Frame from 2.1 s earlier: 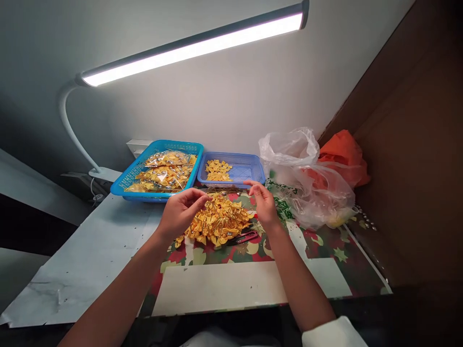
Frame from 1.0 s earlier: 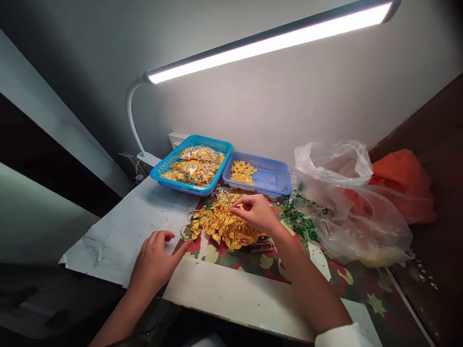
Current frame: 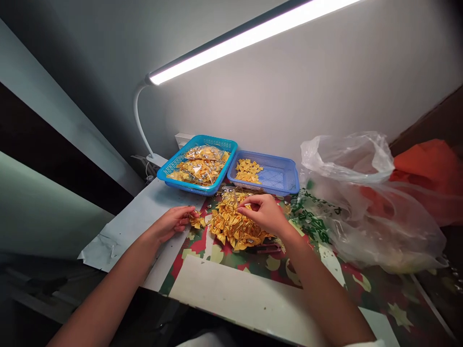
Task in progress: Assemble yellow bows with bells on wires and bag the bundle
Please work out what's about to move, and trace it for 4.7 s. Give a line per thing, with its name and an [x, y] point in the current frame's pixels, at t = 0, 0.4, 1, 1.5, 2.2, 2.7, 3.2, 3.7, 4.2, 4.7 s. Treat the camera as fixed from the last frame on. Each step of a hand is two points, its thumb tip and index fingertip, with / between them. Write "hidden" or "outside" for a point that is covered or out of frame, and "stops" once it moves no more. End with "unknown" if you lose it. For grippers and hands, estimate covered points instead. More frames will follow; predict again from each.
small bunch of yellow bows with bells: [196, 221] [201, 220] [212, 221] [209, 222] [212, 221] [213, 212] [199, 227] [226, 208] [229, 208] hidden
left hand: [199, 210]/[196, 215] [207, 216]/[206, 217] [232, 231]/[219, 230] [212, 220]/[207, 227] [217, 222]/[220, 220] [239, 217]/[226, 220] [207, 224]/[197, 222] [229, 205]/[218, 205] [234, 203]/[223, 205] [237, 208]/[228, 213]
right hand: [238, 209]/[238, 212] [239, 209]/[239, 211] [238, 208]/[238, 210] [238, 208]/[239, 210] [239, 208]/[239, 210] [238, 209]/[238, 210] [234, 220]/[237, 223] [236, 218]/[238, 222] [239, 214]/[244, 220] [235, 209]/[234, 214]

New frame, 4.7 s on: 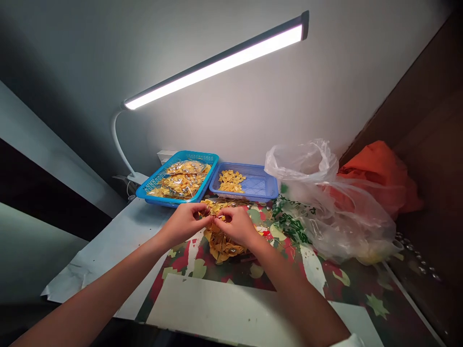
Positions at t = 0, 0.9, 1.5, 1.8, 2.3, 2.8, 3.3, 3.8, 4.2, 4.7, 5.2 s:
large bundle of yellow bows with bells: [224, 240] [221, 233] [227, 235] [228, 233] [224, 231] [220, 228] [220, 227] [227, 229] [244, 238] [252, 233] [260, 227]
left hand: [215, 218]/[206, 224] [197, 216]/[210, 208] [219, 208]/[229, 204] [226, 206]/[229, 204] [227, 192]/[229, 188] [224, 183]/[225, 180] [198, 192]/[199, 185] [212, 214]/[208, 204] [216, 227]/[212, 217] [226, 247]/[226, 246] [247, 238]/[244, 238]
right hand: [215, 220]/[215, 224] [223, 208]/[215, 212] [226, 203]/[231, 208] [228, 203]/[227, 204] [223, 206]/[228, 212] [225, 202]/[230, 210] [225, 202]/[229, 209] [232, 201]/[236, 208] [244, 205]/[250, 212] [259, 203]/[261, 209] [271, 196]/[272, 201]

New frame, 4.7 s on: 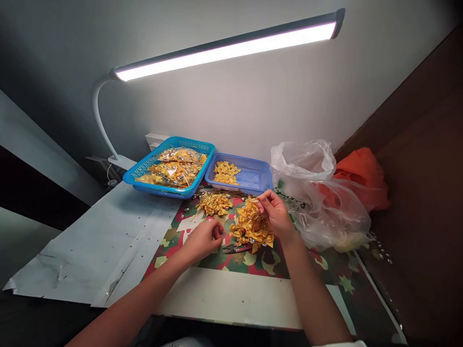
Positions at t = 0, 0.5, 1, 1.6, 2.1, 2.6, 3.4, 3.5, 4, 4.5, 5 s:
large bundle of yellow bows with bells: [252, 225] [261, 219] [266, 214] [275, 214] [262, 221] [260, 223] [260, 224] [260, 224] stops
small bunch of yellow bows with bells: [211, 203] [211, 203] [211, 203] [211, 203] [216, 211] [213, 212] [208, 217] [206, 218] [188, 222] [187, 237] [184, 228]
left hand: [221, 237]/[221, 236] [242, 228]/[239, 229] [257, 232]/[257, 217] [219, 226]/[213, 229] [216, 211]/[215, 205] [208, 204]/[202, 196] [205, 207]/[206, 207] [204, 207]/[206, 206] [191, 206]/[192, 206] [201, 214]/[195, 210] [193, 211]/[188, 215]
right hand: [260, 196]/[260, 202] [274, 190]/[272, 195] [281, 181]/[281, 186] [291, 184]/[289, 188] [274, 191]/[274, 197] [270, 195]/[269, 201] [270, 196]/[269, 202] stops

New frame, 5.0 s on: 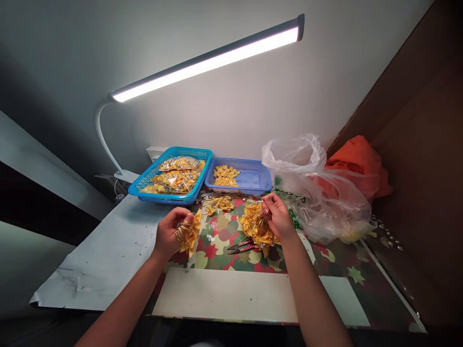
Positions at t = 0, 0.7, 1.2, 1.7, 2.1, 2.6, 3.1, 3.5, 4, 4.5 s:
large bundle of yellow bows with bells: [259, 225] [258, 223] [249, 225] [237, 230] [231, 232] [231, 238] [226, 241] [223, 240] [215, 226] [220, 237]
small bunch of yellow bows with bells: [188, 232] [196, 231] [184, 245] [197, 224] [209, 225] [208, 225] hidden hidden hidden hidden
left hand: [195, 215]/[191, 219] [199, 220]/[201, 215] [184, 231]/[185, 231] [197, 217]/[190, 221] [203, 213]/[206, 217] [206, 222]/[220, 216] [219, 221]/[220, 228] [219, 222]/[211, 229] [202, 209]/[193, 217] [222, 208]/[208, 218]
right hand: [265, 196]/[265, 202] [265, 197]/[266, 203] [253, 197]/[255, 204] [239, 200]/[242, 206] [225, 204]/[231, 210] [222, 206]/[229, 213] [218, 210]/[224, 219] [218, 212]/[222, 220] [234, 205]/[237, 212] [217, 214]/[220, 215]

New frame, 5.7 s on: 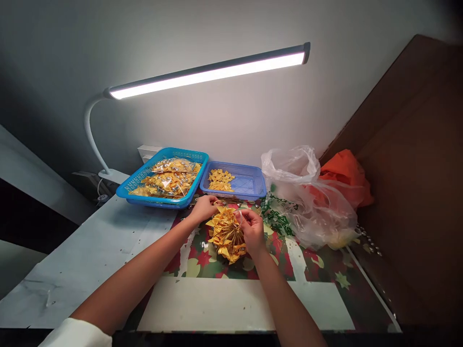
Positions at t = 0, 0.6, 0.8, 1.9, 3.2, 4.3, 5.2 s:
large bundle of yellow bows with bells: [229, 234] [227, 235] [225, 236] [224, 235] [209, 240] [216, 223] [213, 224]
left hand: [223, 202]/[220, 200] [217, 197]/[216, 202] [209, 205]/[220, 200] [219, 207]/[217, 211] [210, 210]/[204, 219] [226, 195]/[220, 207] [226, 197]/[225, 199]
right hand: [236, 213]/[234, 218] [228, 206]/[226, 211] [219, 206]/[220, 213] [220, 211]/[224, 212] [218, 203]/[223, 201] [224, 185]/[225, 176] [223, 193]/[221, 196]

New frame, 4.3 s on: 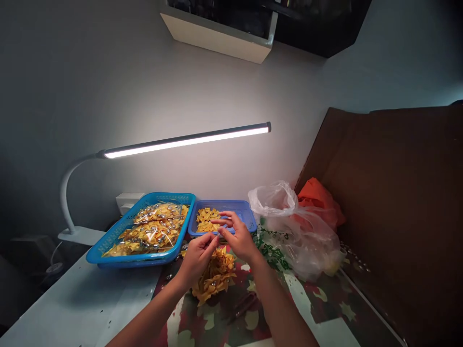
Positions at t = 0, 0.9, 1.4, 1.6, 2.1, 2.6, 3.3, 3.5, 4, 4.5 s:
large bundle of yellow bows with bells: [214, 273] [210, 275] [206, 272] [204, 273] [201, 274] [205, 277] [217, 274] [214, 277] [190, 291] [187, 295]
left hand: [221, 237]/[215, 252] [221, 240]/[219, 242] [218, 238]/[218, 246] [216, 237]/[217, 243] [210, 246]/[211, 250] [212, 246]/[211, 253] [205, 286]/[200, 297] [197, 284]/[193, 290] [189, 266]/[185, 268] [183, 263]/[180, 270]
right hand: [219, 227]/[218, 218] [217, 235]/[215, 239] [217, 235]/[214, 241] [213, 243]/[215, 246] [206, 256]/[208, 249] [210, 241]/[208, 241] [229, 220]/[236, 225] [228, 222]/[238, 229] [216, 241]/[220, 237] [196, 277]/[195, 279]

